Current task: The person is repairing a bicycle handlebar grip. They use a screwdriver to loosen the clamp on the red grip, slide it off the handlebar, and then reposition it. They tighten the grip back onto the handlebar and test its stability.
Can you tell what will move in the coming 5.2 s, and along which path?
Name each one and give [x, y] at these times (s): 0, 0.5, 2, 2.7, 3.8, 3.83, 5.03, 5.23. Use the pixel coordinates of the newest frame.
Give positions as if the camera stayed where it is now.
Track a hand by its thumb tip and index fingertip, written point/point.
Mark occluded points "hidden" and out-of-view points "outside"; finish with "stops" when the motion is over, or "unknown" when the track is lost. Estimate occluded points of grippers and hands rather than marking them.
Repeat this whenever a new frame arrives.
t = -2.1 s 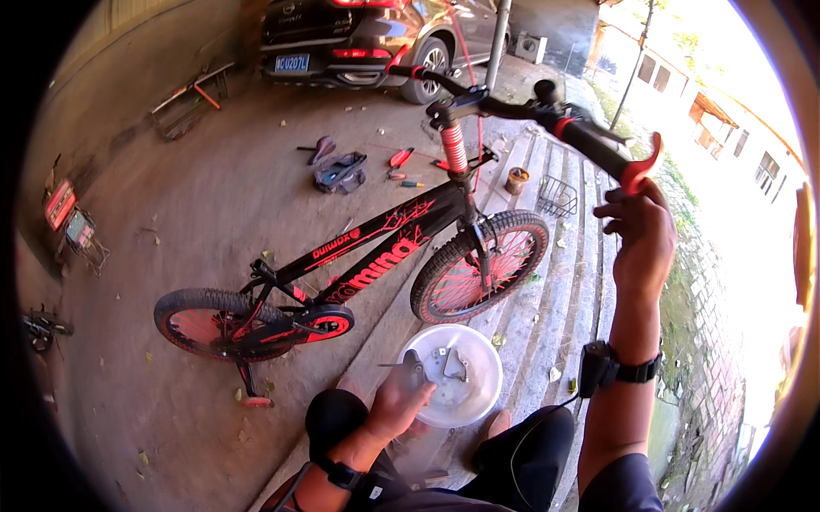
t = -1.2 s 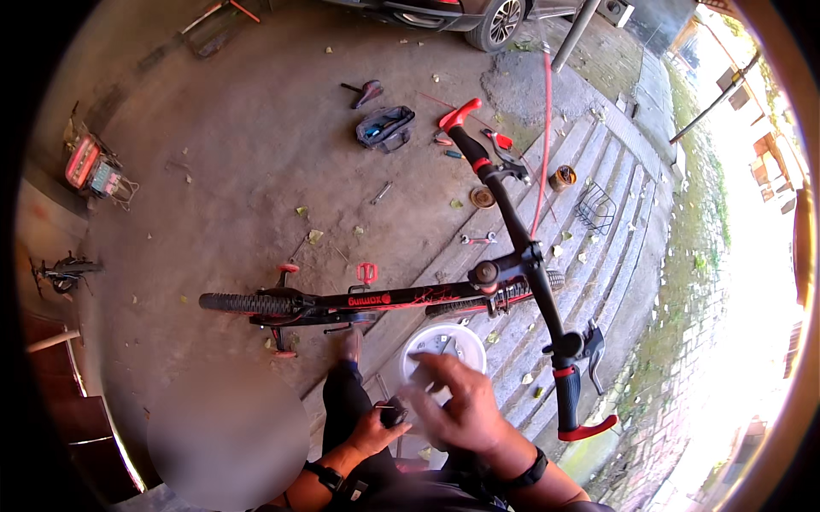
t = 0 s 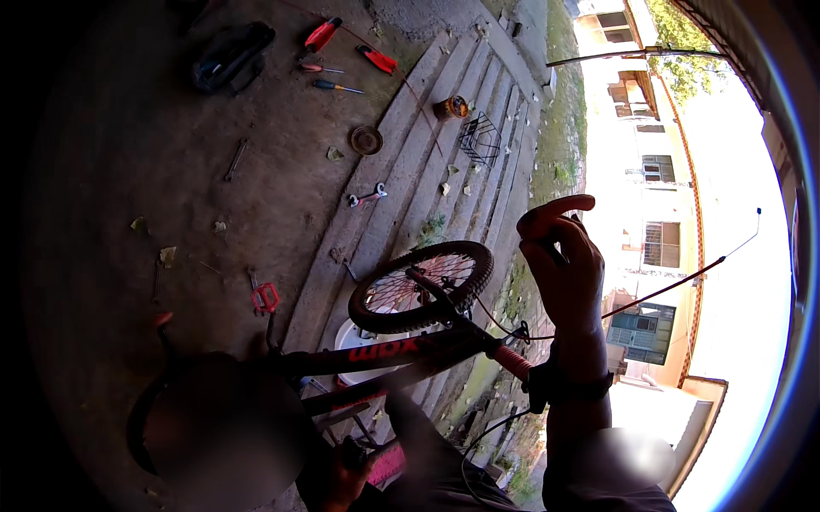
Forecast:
black and red child's bicycle: [391, 361] [391, 361] [391, 361] [391, 361] [419, 355] [417, 357] [416, 347] [411, 346]
black folding hex key set: [351, 453] [350, 461] hidden [377, 472] [525, 446] stops
left hand: [374, 459]/[360, 448] [365, 469]/[358, 446] [362, 467]/[343, 449] [400, 475]/[375, 457] [529, 452]/[527, 435] [531, 452]/[528, 434] [533, 456]/[529, 441] [535, 449]/[532, 436]
right hand: [530, 251]/[535, 236] [544, 257]/[546, 243] [527, 258]/[547, 238] [525, 446]/[536, 427] [559, 441]/[551, 417] [558, 441]/[550, 418] [575, 429]/[545, 414] [569, 425]/[544, 412]

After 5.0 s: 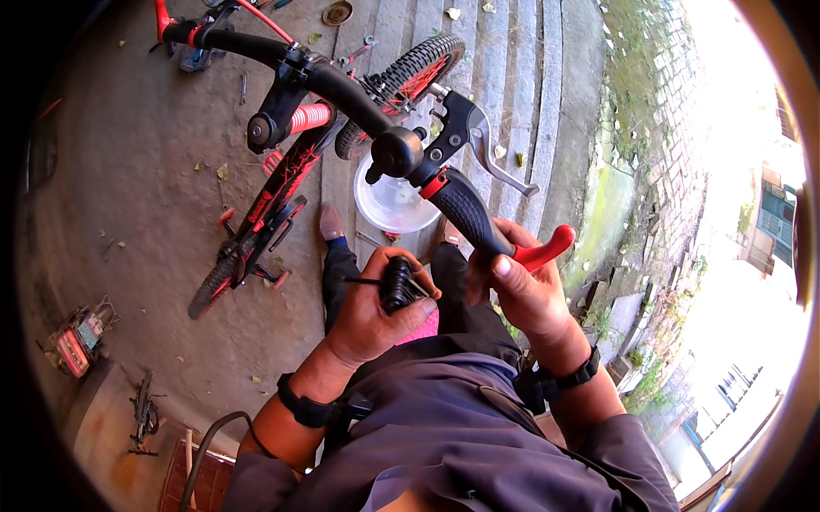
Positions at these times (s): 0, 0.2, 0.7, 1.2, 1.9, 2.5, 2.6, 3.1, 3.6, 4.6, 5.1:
black folding hex key set: [397, 284] [384, 269] [353, 201] [342, 192] [347, 189] [349, 191] [349, 191] [345, 193] [384, 226] [410, 228] [409, 226]
black handlebar grip with red horn: [484, 230] [482, 226] [487, 221] [483, 211] [474, 201] [472, 202] [472, 203] [474, 204] [483, 207] stops
left hand: [430, 303]/[417, 268] [419, 285]/[402, 251] [397, 212]/[376, 129] [378, 204]/[365, 117] [381, 203]/[374, 129] [382, 203]/[374, 132] [382, 203]/[374, 132] [382, 201]/[367, 129] [412, 218]/[404, 186] [423, 198]/[441, 179] [423, 197]/[442, 176]
right hand: [503, 260]/[473, 222] [494, 246]/[470, 218] [487, 249]/[467, 228] [485, 257]/[473, 225] [491, 263]/[471, 230] [488, 261]/[473, 228] [489, 261]/[473, 228] [487, 261]/[473, 227] [486, 261]/[471, 229] [478, 267]/[468, 229] [479, 266]/[467, 230]

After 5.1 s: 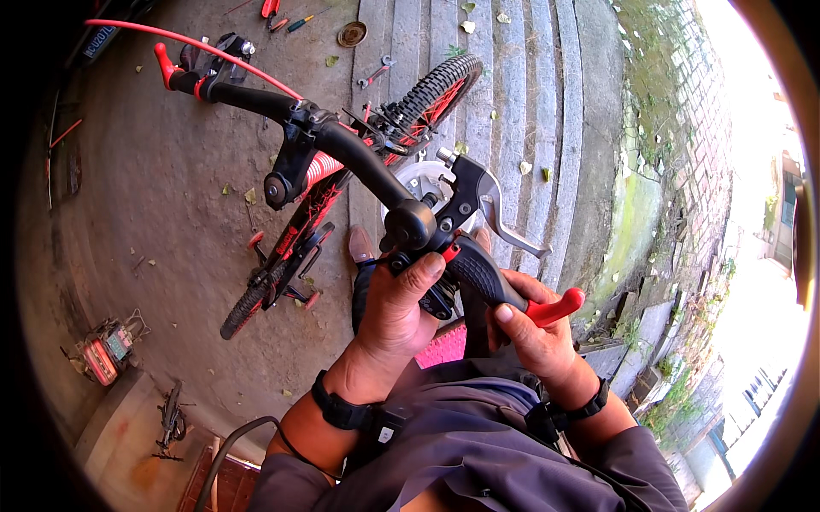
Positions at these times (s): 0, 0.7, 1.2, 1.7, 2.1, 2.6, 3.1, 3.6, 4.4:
black and red child's bicycle: [331, 179] [332, 178] [331, 177] [329, 172] [334, 170] [335, 175] [335, 182] [332, 183] [372, 186]
black folding hex key set: [424, 284] [364, 245] [360, 220] [364, 218] [369, 220] [371, 226] [376, 233] [375, 236] [363, 219]
black handlebar grip with red horn: [492, 282] [490, 282] [490, 284] [490, 284] [489, 287] [486, 289] [484, 295] stops
left hand: [436, 260]/[457, 229] [363, 223]/[363, 198] [348, 172]/[365, 144] [360, 166]/[377, 158] [359, 168]/[377, 156] [363, 171]/[379, 162] [366, 178]/[386, 171] [363, 179]/[383, 173] [367, 171]/[372, 156]
right hand: [495, 313]/[486, 275] [493, 315]/[484, 276] [494, 318]/[485, 280] [496, 313]/[490, 283] [501, 312]/[486, 287] [491, 309]/[483, 271] [502, 309]/[472, 281] [501, 306]/[470, 282] [563, 311]/[492, 272]

